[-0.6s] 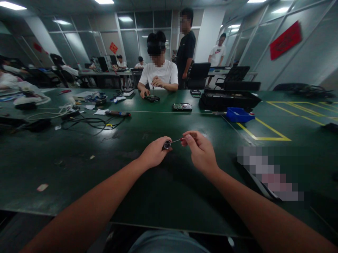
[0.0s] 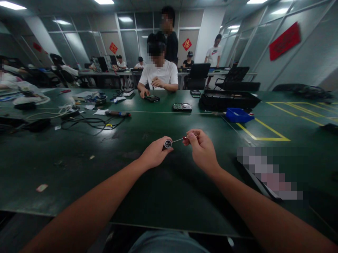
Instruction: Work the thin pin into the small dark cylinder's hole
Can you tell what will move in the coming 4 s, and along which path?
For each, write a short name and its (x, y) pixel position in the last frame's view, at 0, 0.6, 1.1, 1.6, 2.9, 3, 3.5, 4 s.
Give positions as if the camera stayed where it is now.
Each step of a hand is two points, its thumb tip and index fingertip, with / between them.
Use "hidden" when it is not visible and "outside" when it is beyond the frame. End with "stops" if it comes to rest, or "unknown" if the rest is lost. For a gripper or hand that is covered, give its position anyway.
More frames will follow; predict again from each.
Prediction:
thin pin-like screwdriver with red handle: (185, 138) (185, 142) (183, 143) (188, 137) (187, 137) (188, 137) (192, 132) (203, 132)
right hand: (190, 133)/(187, 135) (178, 144)/(184, 145) (182, 141)/(180, 139) (193, 129)/(190, 134) (192, 129)/(188, 134) (194, 128)/(191, 134) (196, 127)/(193, 129) (198, 134)/(198, 137)

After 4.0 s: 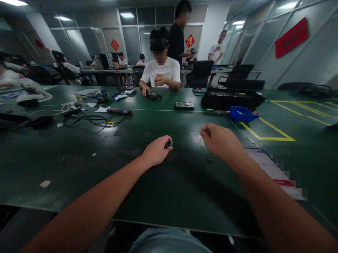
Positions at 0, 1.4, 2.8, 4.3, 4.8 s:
small dark cylinder with silver rim: (168, 144) (173, 145) (174, 148) (168, 140) (168, 141)
thin pin-like screwdriver with red handle: (206, 131) (184, 147) (186, 144) (188, 139) (187, 140)
left hand: (172, 148)/(172, 145) (174, 150)/(177, 146) (176, 152)/(180, 150) (174, 144)/(173, 140) (174, 145)/(173, 141)
right hand: (201, 133)/(202, 136) (178, 150)/(175, 147) (177, 147)/(181, 144) (185, 136)/(190, 141) (186, 141)/(183, 139)

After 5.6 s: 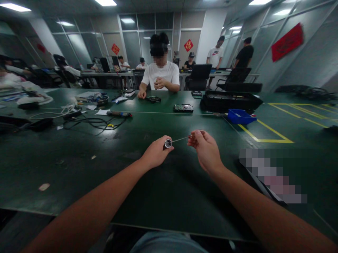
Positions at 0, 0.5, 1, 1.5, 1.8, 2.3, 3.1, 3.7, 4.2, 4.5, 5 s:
thin pin-like screwdriver with red handle: (190, 137) (185, 140) (184, 141) (185, 142) (184, 141) (181, 140) (188, 137) (185, 138) (184, 141) stops
right hand: (195, 130)/(192, 133) (183, 137)/(185, 141) (181, 139)/(188, 146) (179, 140)/(187, 148) (178, 140)/(182, 142) (183, 137)/(179, 132) (194, 130)/(191, 134) (187, 133)/(185, 136) (185, 137)/(190, 146) (184, 137)/(194, 150) (182, 143)/(181, 142)

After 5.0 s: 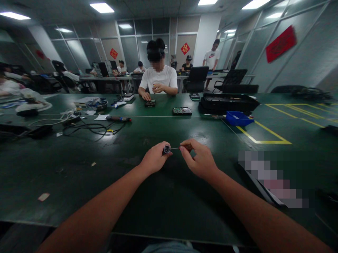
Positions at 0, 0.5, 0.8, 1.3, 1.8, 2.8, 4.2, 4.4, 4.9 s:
right hand: (181, 149)/(181, 147) (190, 136)/(187, 140) (192, 136)/(189, 138) (181, 143)/(185, 148) (187, 139)/(184, 140) (190, 138)/(187, 139) (185, 142)/(183, 140) (191, 135)/(187, 139) (190, 137)/(187, 141)

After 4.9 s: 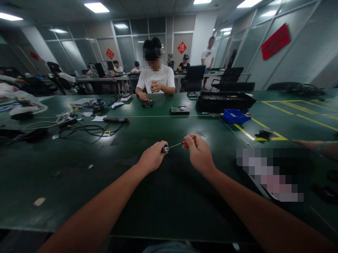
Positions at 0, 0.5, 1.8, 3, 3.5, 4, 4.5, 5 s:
thin pin-like screwdriver with red handle: (184, 142) (187, 144) (177, 155) (181, 150) (183, 143) (182, 142) (183, 141) (185, 146)
left hand: (166, 152)/(168, 149) (165, 152)/(168, 150) (167, 151)/(168, 147) (170, 155)/(175, 150) (170, 153)/(171, 149) stops
right hand: (187, 136)/(184, 140) (183, 140)/(182, 143) (173, 157)/(170, 158) (173, 150)/(172, 146) (180, 144)/(176, 142) (190, 139)/(186, 135) (187, 138)/(185, 135) (179, 144)/(189, 151)

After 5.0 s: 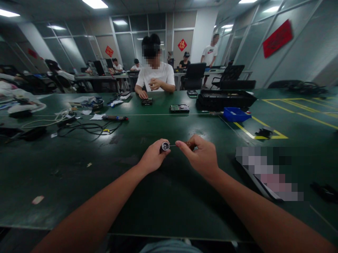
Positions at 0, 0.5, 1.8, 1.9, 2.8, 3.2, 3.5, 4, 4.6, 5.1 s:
right hand: (178, 142)/(188, 149) (176, 147)/(183, 149) (189, 134)/(185, 136) (188, 135)/(183, 137) (180, 144)/(176, 143) (190, 132)/(185, 136) (191, 132)/(186, 136) (177, 142)/(183, 148) (178, 146)/(176, 144) (186, 135)/(182, 137)

